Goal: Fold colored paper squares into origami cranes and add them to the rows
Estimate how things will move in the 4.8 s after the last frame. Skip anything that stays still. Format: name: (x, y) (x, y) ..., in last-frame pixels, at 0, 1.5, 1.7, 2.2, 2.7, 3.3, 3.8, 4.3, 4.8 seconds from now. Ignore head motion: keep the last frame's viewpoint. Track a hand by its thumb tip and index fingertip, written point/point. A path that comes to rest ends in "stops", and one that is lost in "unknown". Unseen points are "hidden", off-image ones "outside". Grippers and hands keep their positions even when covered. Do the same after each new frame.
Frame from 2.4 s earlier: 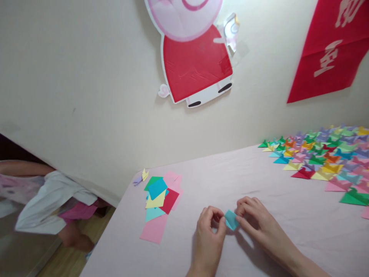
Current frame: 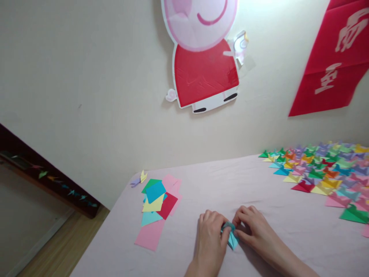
left hand: (227, 228)/(229, 230) (225, 225)/(227, 231) (225, 226)/(227, 231) (228, 231)/(230, 230) (225, 219)/(230, 230) (223, 238)/(226, 228) (223, 240)/(225, 229) (225, 247)/(227, 237) (225, 254)/(233, 241)
right hand: (236, 229)/(235, 231) (234, 231)/(234, 237) (232, 229)/(234, 235) (231, 229)/(233, 233) (233, 230)/(234, 234) (236, 233)/(234, 237) (233, 231)/(224, 233) (228, 228)/(228, 236) (229, 226)/(230, 233)

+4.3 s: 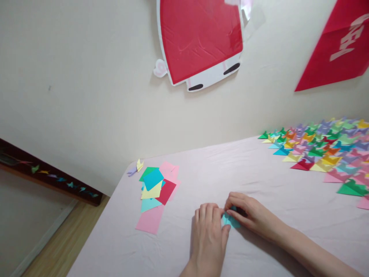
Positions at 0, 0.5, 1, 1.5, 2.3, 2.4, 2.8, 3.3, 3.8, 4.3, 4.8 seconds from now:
light turquoise origami paper: (230, 220) (230, 216) (231, 217) (232, 216) (232, 217) (232, 216) (232, 216) (233, 215) (233, 212) (231, 213) (230, 215)
left hand: (224, 226)/(226, 217) (225, 232)/(232, 220) (225, 234)/(233, 219) (227, 237)/(232, 219) (229, 237)/(231, 220) (229, 237)/(231, 221) (231, 237)/(232, 221) (235, 236)/(236, 214) (242, 237)/(237, 217) (235, 240)/(234, 217) (231, 252)/(229, 226)
right hand: (227, 210)/(227, 217) (228, 207)/(230, 213) (229, 202)/(236, 212) (228, 205)/(229, 212) (230, 200)/(235, 208) (230, 199)/(236, 207) (231, 198)/(235, 206) (235, 205)/(234, 191) (237, 197)/(232, 185) (234, 201)/(229, 186) (230, 204)/(227, 188)

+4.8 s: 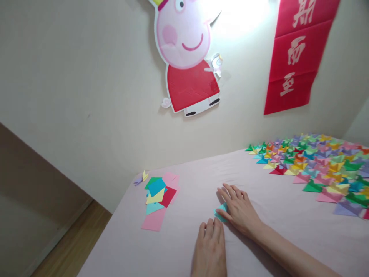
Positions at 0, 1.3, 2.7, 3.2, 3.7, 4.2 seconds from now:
right hand: (221, 204)/(218, 191) (219, 199)/(213, 198) (225, 209)/(225, 215) (231, 205)/(229, 210) (228, 206)/(229, 209) (227, 207)/(224, 206)

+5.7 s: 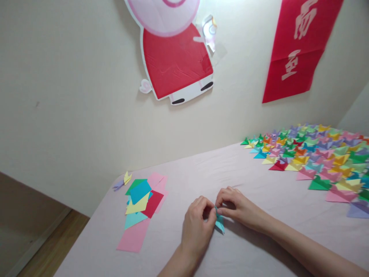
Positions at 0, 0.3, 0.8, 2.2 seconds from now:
light turquoise origami paper: (220, 222) (220, 221) (221, 220) (214, 202)
left hand: (213, 209)/(215, 215) (214, 209)/(214, 215) (215, 210)/(216, 215) (215, 205)/(210, 194)
right hand: (216, 210)/(219, 212) (216, 207)/(219, 211) (215, 207)/(220, 211) (218, 198)/(223, 205)

